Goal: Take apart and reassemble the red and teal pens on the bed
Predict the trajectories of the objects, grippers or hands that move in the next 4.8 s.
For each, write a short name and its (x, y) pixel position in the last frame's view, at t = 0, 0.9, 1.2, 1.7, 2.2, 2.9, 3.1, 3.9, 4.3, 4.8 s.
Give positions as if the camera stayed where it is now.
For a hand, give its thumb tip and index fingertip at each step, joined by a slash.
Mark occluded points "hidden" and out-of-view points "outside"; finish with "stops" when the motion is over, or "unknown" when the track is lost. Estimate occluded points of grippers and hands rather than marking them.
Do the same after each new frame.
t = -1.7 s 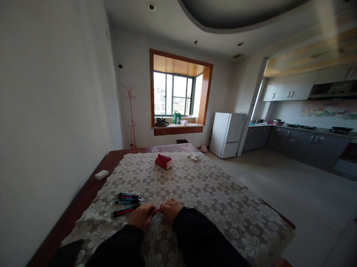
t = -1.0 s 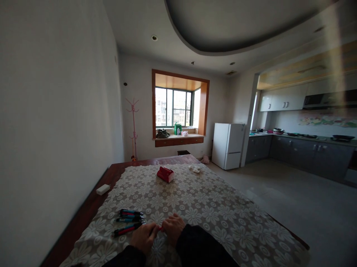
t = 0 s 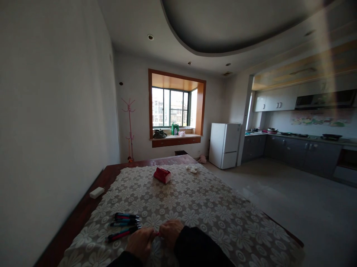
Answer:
red pen barrel: (157, 234) (159, 229) (160, 228) (158, 230) (161, 227) hidden hidden (170, 232) stops
left hand: (153, 232)/(152, 240) (154, 229)/(154, 227) (155, 229)/(155, 229) (154, 226)/(155, 237) (153, 229)/(153, 230) (147, 229)/(150, 224) (146, 228)/(149, 224) (142, 232)/(149, 228) (144, 231)/(149, 228) (153, 233)/(154, 232)
right hand: (163, 239)/(161, 236) (159, 230)/(160, 229) (160, 232)/(159, 228) (159, 231)/(160, 230) (162, 229)/(161, 225) (175, 220)/(172, 216) (182, 218)/(177, 214) (170, 220)/(168, 219) (172, 219)/(171, 219) (168, 219)/(167, 221)

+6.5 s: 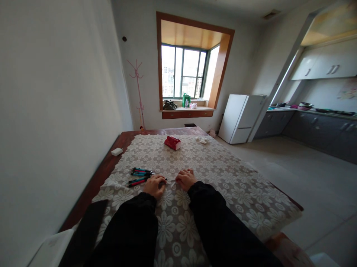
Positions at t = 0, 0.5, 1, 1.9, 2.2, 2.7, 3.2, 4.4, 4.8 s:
left hand: (164, 186)/(167, 184) (167, 187)/(168, 184) (169, 187)/(169, 186) (168, 186)/(169, 186) (169, 187)/(170, 186) (169, 187)/(170, 187) (167, 185)/(167, 185) (165, 180)/(167, 180) (171, 186)/(171, 183)
right hand: (178, 182)/(177, 182) (174, 185)/(173, 185) (173, 186)/(172, 185) (171, 185)/(171, 184) (171, 186)/(171, 185) (171, 186)/(171, 185) (180, 185)/(179, 183) (175, 176)/(174, 173) (173, 177)/(176, 176)

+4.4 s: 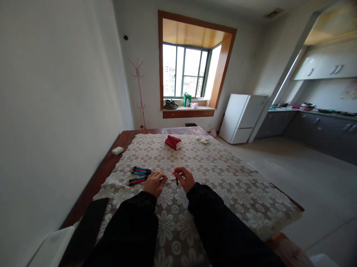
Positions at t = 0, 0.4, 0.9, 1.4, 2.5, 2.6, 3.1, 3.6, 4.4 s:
red pen barrel: (176, 178) (172, 180) (166, 174) (166, 174) (169, 176) stops
left hand: (165, 178)/(167, 178) (171, 185)/(171, 181) (165, 177)/(167, 175) stops
right hand: (175, 174)/(174, 171) (173, 176)/(176, 175) (180, 178)/(178, 178) (179, 172)/(177, 174) (176, 176)/(174, 173) (176, 175)/(177, 173) (180, 168)/(183, 175) (178, 171)/(180, 177) (178, 173)/(178, 176)

